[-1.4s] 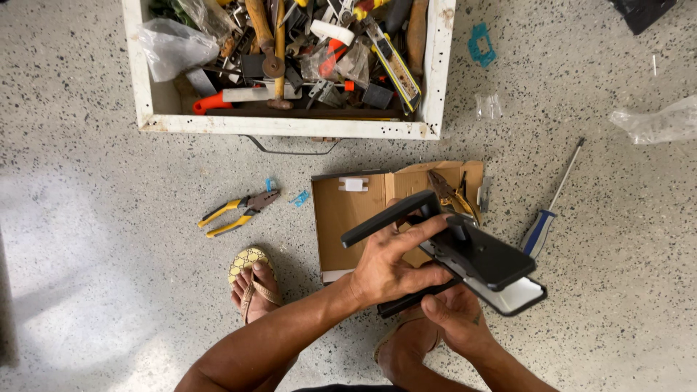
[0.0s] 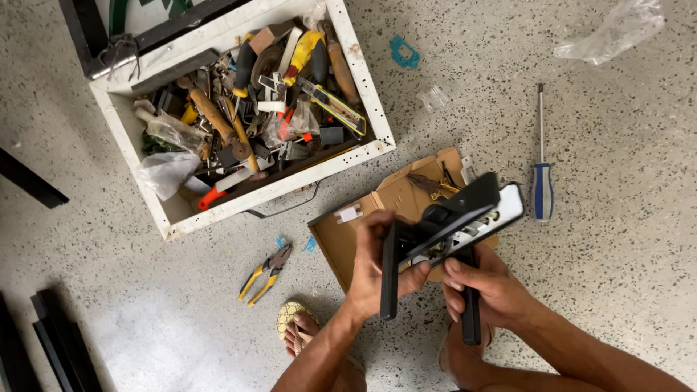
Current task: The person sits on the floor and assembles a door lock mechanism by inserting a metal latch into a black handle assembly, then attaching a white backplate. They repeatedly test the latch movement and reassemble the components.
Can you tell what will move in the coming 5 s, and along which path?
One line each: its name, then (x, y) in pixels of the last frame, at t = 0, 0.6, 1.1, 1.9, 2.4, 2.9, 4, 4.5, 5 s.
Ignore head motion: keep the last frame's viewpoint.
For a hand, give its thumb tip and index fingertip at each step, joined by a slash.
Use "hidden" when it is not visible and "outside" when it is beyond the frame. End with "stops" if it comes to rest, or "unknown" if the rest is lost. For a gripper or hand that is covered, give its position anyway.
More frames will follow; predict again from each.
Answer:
black door handle lock assembly: (449, 231) (431, 241) (416, 230) (416, 233) (410, 235) (413, 238) (402, 232) (409, 242) (410, 248)
left hand: (430, 271)/(397, 223) (438, 281)/(430, 237) (431, 253)/(412, 220) (431, 261)/(391, 207) (428, 264)/(397, 226) (435, 266)/(400, 221) (428, 262)/(385, 210) (426, 267)/(388, 218) (429, 267)/(393, 223)
right hand: (454, 262)/(444, 255) (450, 280)/(436, 255) (451, 252)/(431, 265) (444, 270)/(429, 255) (441, 271)/(430, 251) (441, 274)/(437, 246) (441, 269)/(424, 258) (449, 263)/(432, 278) (442, 274)/(425, 271)

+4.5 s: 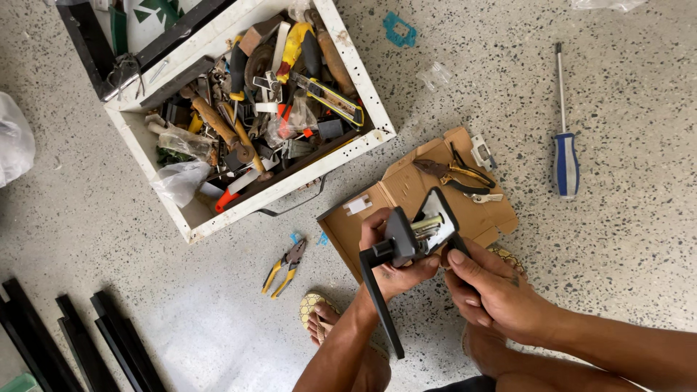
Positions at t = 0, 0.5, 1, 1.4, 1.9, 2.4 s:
right hand: (458, 253)/(443, 268) (449, 266)/(434, 262) (439, 267)/(437, 245) (439, 263)/(439, 236) (450, 260)/(431, 261) (463, 264)/(438, 240)

